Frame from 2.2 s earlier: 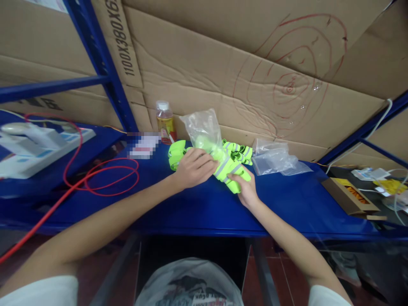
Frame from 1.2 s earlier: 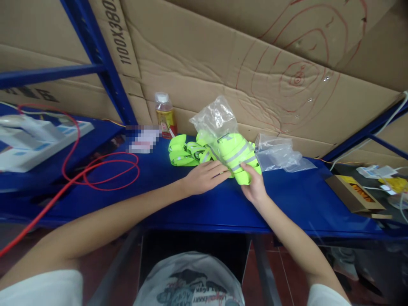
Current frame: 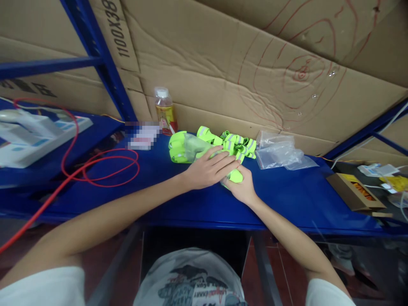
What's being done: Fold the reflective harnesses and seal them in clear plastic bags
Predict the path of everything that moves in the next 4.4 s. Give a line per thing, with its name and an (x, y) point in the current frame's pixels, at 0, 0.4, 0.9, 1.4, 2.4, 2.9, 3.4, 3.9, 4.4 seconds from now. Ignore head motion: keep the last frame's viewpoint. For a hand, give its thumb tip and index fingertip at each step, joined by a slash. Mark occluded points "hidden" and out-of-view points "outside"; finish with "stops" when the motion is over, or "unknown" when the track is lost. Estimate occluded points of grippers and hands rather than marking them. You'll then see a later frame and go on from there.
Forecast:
clear plastic bag with folded neon harness: (218, 163) (217, 167) (220, 173) (216, 169) (215, 161) (213, 182) (220, 186) (214, 186) (209, 187)
left hand: (223, 169)/(239, 163) (226, 179)/(242, 174) (223, 183)/(235, 170) (228, 182)/(239, 170) (214, 159)/(214, 131) (213, 154)/(215, 156) (215, 161)/(211, 163) (215, 157)/(210, 158) (212, 157)/(206, 158)
right hand: (220, 179)/(227, 175) (221, 178)/(224, 175) (226, 185)/(223, 172) (227, 172)/(232, 179) (228, 161)/(230, 145) (225, 162)/(222, 162) stops

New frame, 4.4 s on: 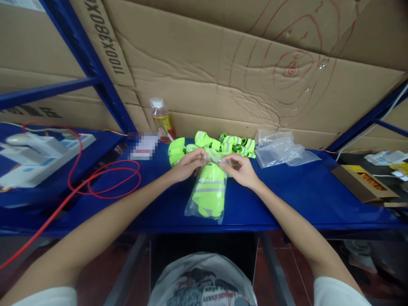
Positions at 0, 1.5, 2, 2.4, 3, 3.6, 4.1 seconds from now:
clear plastic bag with folded neon harness: (209, 190) (210, 190) (210, 183) (211, 177) (216, 191) (218, 204) (214, 208)
left hand: (210, 160)/(204, 161) (210, 157)/(204, 163) (207, 153)/(202, 154) (207, 149)/(206, 150) (215, 161)/(210, 163) (221, 169)/(219, 170) (221, 173)/(217, 174)
right hand: (220, 164)/(222, 165) (225, 163)/(228, 163) (223, 159)/(221, 153) (226, 156)/(226, 158) (226, 157)/(223, 155) (222, 169)/(221, 172) (220, 178)/(219, 176)

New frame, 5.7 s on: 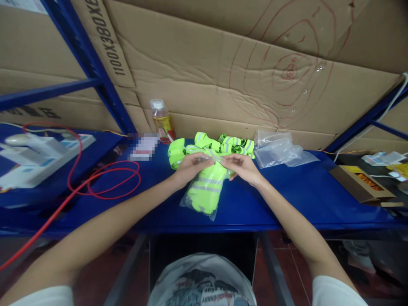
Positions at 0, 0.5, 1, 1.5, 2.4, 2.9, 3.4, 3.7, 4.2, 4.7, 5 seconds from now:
clear plastic bag with folded neon harness: (206, 188) (207, 185) (207, 182) (208, 180) (212, 183) (214, 187) (216, 192) (217, 196) (218, 199) stops
left hand: (216, 162)/(212, 161) (213, 155)/(212, 161) (211, 156)/(205, 163) (209, 152)/(212, 156) (215, 158)/(215, 162) (212, 156)/(210, 162) (215, 165)/(212, 168) (217, 166)/(213, 171) (219, 171)/(215, 174) (219, 172)/(216, 172) (219, 174)/(215, 175)
right hand: (220, 166)/(221, 162) (218, 167)/(221, 167) (223, 161)/(223, 161) (226, 158)/(225, 159) (224, 161)/(224, 162) (222, 164)/(224, 163) (220, 166)/(222, 166) (219, 170)/(221, 170) (217, 172)/(219, 171) (220, 171)/(220, 171) (221, 174)/(223, 175)

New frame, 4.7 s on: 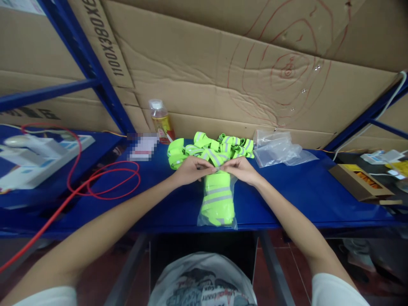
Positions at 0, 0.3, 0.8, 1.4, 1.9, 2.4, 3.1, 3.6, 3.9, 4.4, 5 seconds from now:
clear plastic bag with folded neon harness: (217, 199) (218, 200) (216, 201) (216, 202) (215, 201) (215, 201) (217, 201) (213, 198) (217, 201) (228, 191) (224, 173)
left hand: (218, 171)/(215, 172) (218, 173)/(214, 175) (218, 172)/(213, 176) (217, 174)/(213, 175) (210, 175)/(207, 176) (212, 175)/(206, 177) (216, 174)/(210, 176) (215, 171)/(210, 173) (211, 175)/(203, 180) (216, 179)/(201, 185) (210, 165)/(199, 173)
right hand: (218, 170)/(219, 171) (220, 174)/(222, 175) (216, 174)/(220, 175) (217, 174)/(222, 177) (219, 173)/(220, 176) (218, 173)/(221, 174) (216, 174)/(219, 174) (218, 171)/(220, 174) (216, 173)/(217, 173) (217, 169)/(217, 168) (230, 181)/(228, 161)

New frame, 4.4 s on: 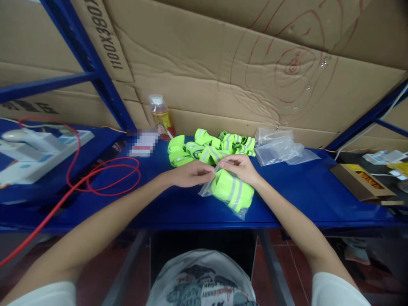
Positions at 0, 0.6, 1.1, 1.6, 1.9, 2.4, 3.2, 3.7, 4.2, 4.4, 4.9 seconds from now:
clear plastic bag with folded neon harness: (229, 190) (226, 171) (225, 168) (228, 168) (228, 169) (227, 169) (227, 169) (227, 171) stops
left hand: (217, 177)/(202, 182) (211, 163)/(200, 171) (214, 165)/(208, 169) (213, 180)/(209, 179) (212, 178)/(208, 180) (210, 180)/(208, 181) (209, 176)/(204, 178) (210, 176)/(201, 178) (213, 174)/(206, 174) (213, 175)/(206, 175) (210, 185)/(205, 184)
right hand: (218, 167)/(218, 166) (232, 179)/(229, 159) (230, 174)/(229, 158) (233, 174)/(230, 158) (232, 174)/(229, 158) (231, 174)/(228, 159) (231, 174)/(228, 160) stops

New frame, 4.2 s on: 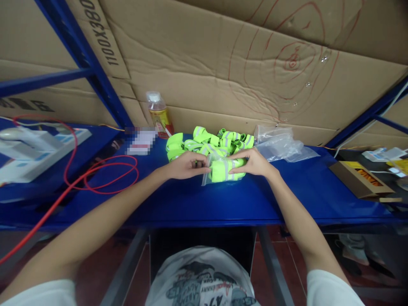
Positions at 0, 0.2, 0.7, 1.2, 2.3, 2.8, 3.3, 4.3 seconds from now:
clear plastic bag with folded neon harness: (226, 169) (225, 170) (225, 170) (224, 171) (196, 127) (187, 118) (194, 131) (198, 140)
loose tangle of neon reflective harnesses: (199, 146) (199, 146) (199, 146) (199, 146) (199, 146) (202, 151) (208, 161) (207, 164)
left hand: (211, 172)/(204, 172) (211, 173)/(204, 173) (209, 183)/(204, 182) (207, 186)/(202, 185) (191, 134)/(186, 136) (186, 124)/(182, 114) (192, 137)/(189, 132) (193, 146)/(193, 141)
right hand: (229, 175)/(226, 159) (229, 175)/(225, 160) (228, 175)/(224, 159) (228, 178)/(224, 159) (241, 143)/(235, 136) (199, 147)/(201, 132) (206, 171)/(203, 155) (208, 173)/(203, 155)

